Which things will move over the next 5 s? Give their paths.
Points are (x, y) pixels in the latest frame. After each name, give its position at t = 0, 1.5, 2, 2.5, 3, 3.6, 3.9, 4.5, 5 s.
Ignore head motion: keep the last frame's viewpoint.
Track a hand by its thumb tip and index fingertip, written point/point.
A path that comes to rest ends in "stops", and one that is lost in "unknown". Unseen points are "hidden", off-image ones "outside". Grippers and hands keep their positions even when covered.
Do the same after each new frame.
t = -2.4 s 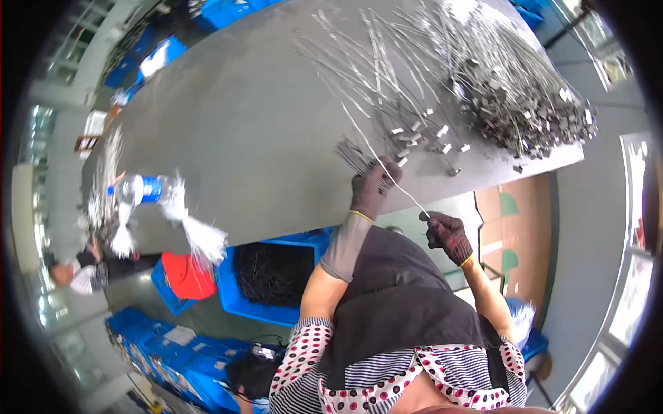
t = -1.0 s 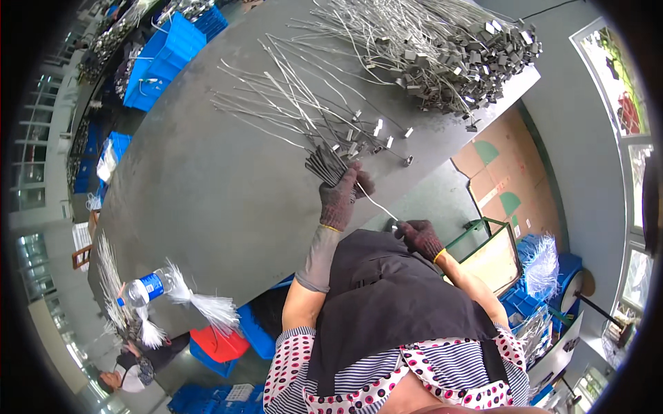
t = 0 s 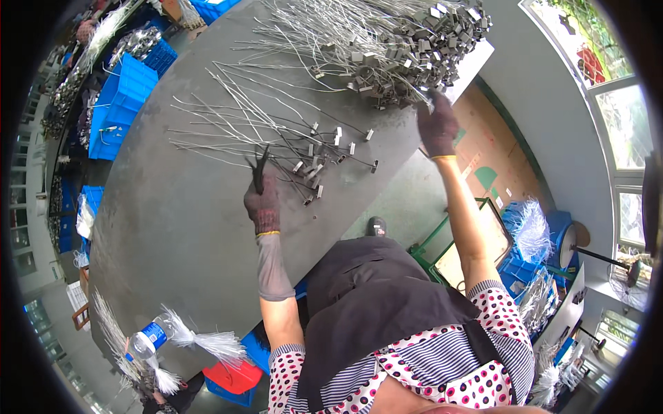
bundle of thin black sleeves: (258, 174) (374, 129) (339, 128) (356, 153) (307, 158) (330, 169) (305, 173) (270, 171) (270, 155)
silver wire with metal end clip: hidden (397, 126) (409, 180) (414, 191) (334, 156) (308, 138) (300, 130) (304, 126) (304, 126)
left hand: (271, 171)/(272, 178) (389, 136)/(396, 136) (364, 120)/(367, 117) (379, 153)/(384, 153) (331, 143)/(341, 145) (344, 165)/(342, 161) (318, 165)/(319, 165) (280, 168)/(279, 168) (278, 154)/(279, 154)
right hand: (418, 103)/(427, 91) (433, 177)/(430, 180) (459, 257)/(459, 259) (459, 231)/(460, 231) (389, 192)/(387, 196) (341, 151)/(339, 171) (348, 153)/(341, 158) (390, 167)/(383, 163) (394, 168)/(386, 165)

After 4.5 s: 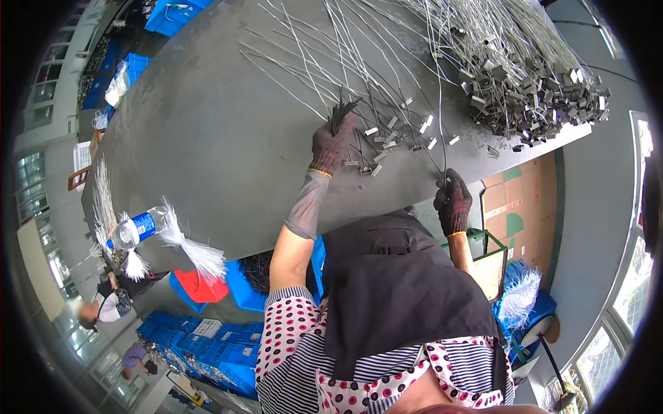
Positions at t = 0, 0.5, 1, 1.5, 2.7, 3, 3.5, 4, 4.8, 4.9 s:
bundle of thin black sleeves: (339, 117) (347, 102) (362, 100) (372, 102) (386, 93) (382, 89) (371, 93) (379, 102) (370, 98) (372, 99)
left hand: (351, 120)/(348, 118) (356, 106)/(355, 105) (369, 107)/(365, 107) (378, 109)/(371, 105) (391, 98)/(381, 98) (387, 94)/(378, 91) (378, 96)/(376, 94) (380, 103)/(374, 93) (373, 103)/(370, 95) (375, 103)/(371, 95)
right hand: (455, 180)/(449, 170) (458, 183)/(451, 174) (459, 185)/(452, 176) (458, 189)/(453, 179) (457, 189)/(452, 180) (458, 191)/(452, 182) stops

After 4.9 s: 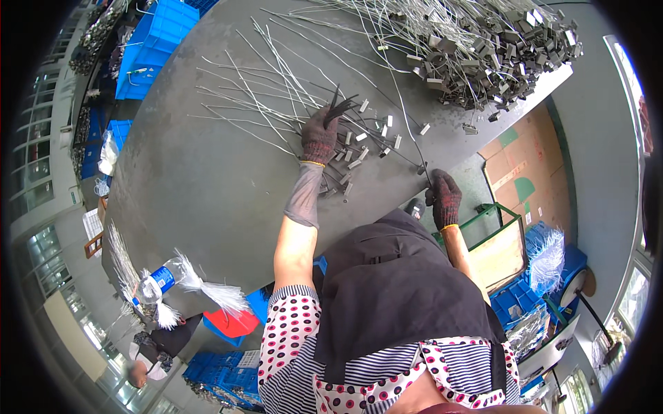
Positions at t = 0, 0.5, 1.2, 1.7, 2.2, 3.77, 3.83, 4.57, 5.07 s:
bundle of thin black sleeves: (334, 113) (339, 111) (330, 97) (332, 89) (384, 85) (428, 127) (429, 126) (374, 111) (372, 133)
silver wire with metal end clip: (399, 91) (397, 91) (400, 92) (406, 107) (441, 124) (454, 176) (453, 177) (436, 174) (395, 151)
left hand: (337, 116)/(332, 109) (339, 116)/(334, 109) (340, 100)/(337, 104) (341, 94)/(337, 94) (384, 89)/(377, 83) (452, 141)/(457, 135) (453, 143)/(460, 138) (404, 106)/(409, 100) (402, 152)/(404, 133)
right hand: (440, 177)/(435, 172) (440, 175)/(434, 171) (440, 175)/(434, 171) (457, 208)/(451, 204) (475, 241)/(469, 236) (469, 253)/(464, 252) (467, 266)/(462, 265) (472, 273)/(472, 274) (441, 194)/(441, 191)

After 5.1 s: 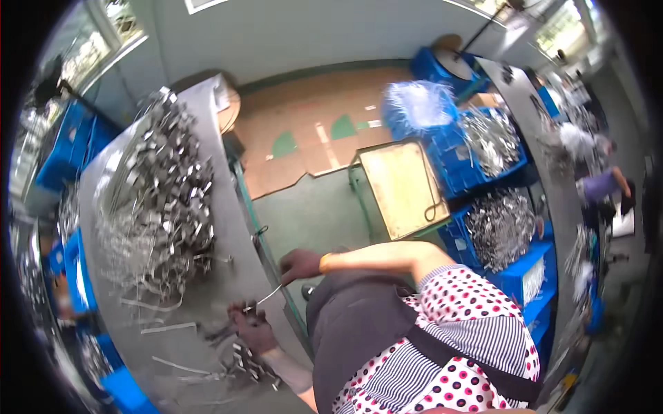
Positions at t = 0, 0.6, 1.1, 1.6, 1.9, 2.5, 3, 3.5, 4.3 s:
bundle of thin black sleeves: (224, 331) (209, 375) (229, 362) (253, 389) (250, 385) outside outside (292, 363) (232, 278)
silver wire with metal end clip: (243, 313) (212, 353) (196, 380) (208, 361) hidden hidden hidden hidden hidden
silver wire with metal end clip: (152, 322) (152, 322) (152, 322) (172, 332) (207, 384) hidden hidden hidden hidden
bunch of wires with black sleeves: (215, 373) (215, 373) (215, 373) (215, 373) (227, 383) outside outside outside outside
left hand: (242, 311)/(231, 302) (211, 354)/(210, 345) (231, 353)/(224, 350) (251, 385)/(255, 385) (252, 387)/(259, 385) outside outside (309, 358)/(310, 353) (240, 264)/(242, 254)
right hand: (285, 282)/(289, 274) (273, 318)/(282, 321) (218, 358)/(215, 346) (206, 314)/(195, 307) (243, 344)/(232, 340) outside (229, 297)/(221, 292) (233, 252)/(237, 244) (369, 225)/(366, 226)

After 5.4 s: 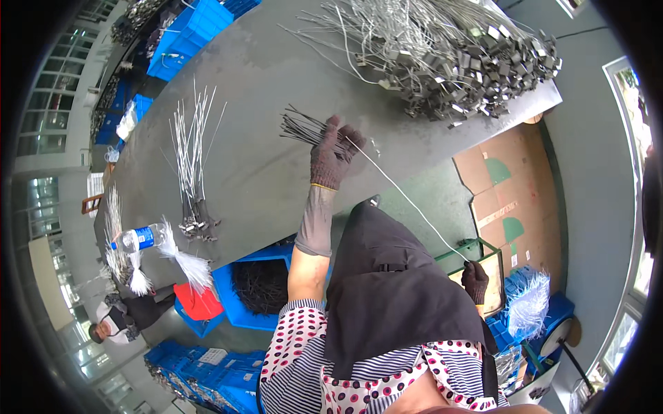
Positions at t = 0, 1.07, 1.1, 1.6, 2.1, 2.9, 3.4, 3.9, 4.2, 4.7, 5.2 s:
bundle of thin black sleeves: (313, 132) (340, 142) (333, 138) (300, 119) (333, 125) (313, 117) (390, 116) (341, 108) (336, 121) (314, 128) (324, 120)
silver wire with metal end clip: (395, 186) (364, 147) (362, 145) (335, 141) (321, 103) (315, 79) stops
silver wire with metal end clip: hidden hidden hidden hidden hidden hidden (412, 156) (411, 179) (398, 186) (363, 168) (350, 141)
left hand: (332, 129)/(337, 121) (361, 150)/(372, 146) (356, 146)/(367, 142) (322, 120)/(331, 117) (355, 126)/(363, 130) (335, 118)/(341, 121) (411, 127)/(417, 126) (362, 107)/(370, 100) (356, 125)/(364, 120) (332, 129)/(338, 123) (354, 125)/(362, 127)
right hand: (469, 264)/(465, 262) (389, 176)/(387, 181) (386, 173)/(385, 177) (375, 174)/(367, 173) (360, 107)/(353, 126) (412, 87)/(413, 74) (440, 253)/(439, 252) (457, 278)/(452, 284) (461, 268)/(456, 274) (436, 240)/(430, 247) (381, 192)/(376, 197)

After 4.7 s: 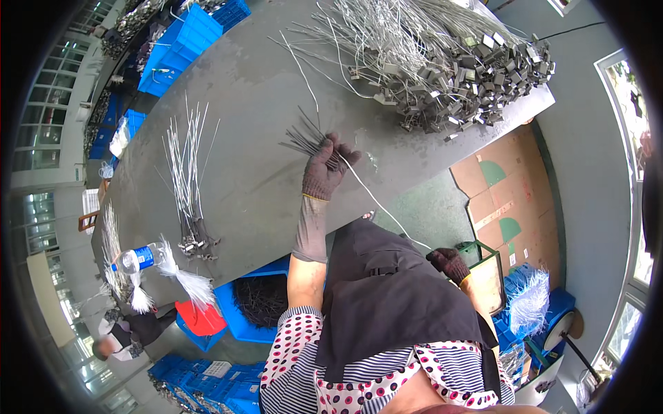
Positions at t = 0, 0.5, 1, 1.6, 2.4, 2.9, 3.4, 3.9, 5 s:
bundle of thin black sleeves: (313, 145) (323, 137) (365, 130) (326, 133) (404, 137) (364, 129) (348, 134) (359, 155) (349, 172)
silver wire with metal end clip: (363, 184) (350, 158) (333, 112) (312, 97) stops
silver wire with metal end clip: hidden hidden hidden hidden (425, 186) (415, 191) (413, 198) (405, 192) (293, 111)
left hand: (331, 146)/(337, 139) (353, 142)/(361, 143) (382, 146)/(382, 153) (328, 144)/(324, 152) (422, 148)/(424, 150) (389, 132)/(396, 126) (367, 133)/(372, 126) (382, 160)/(388, 157) (364, 181)/(367, 190)
right hand: (435, 251)/(430, 257) (381, 207)/(376, 212) (377, 128)/(380, 134) (396, 114)/(406, 102) (441, 272)/(438, 274) (450, 286)/(447, 292) (455, 285)/(455, 294) (452, 267)/(453, 275) (417, 114)/(422, 114)

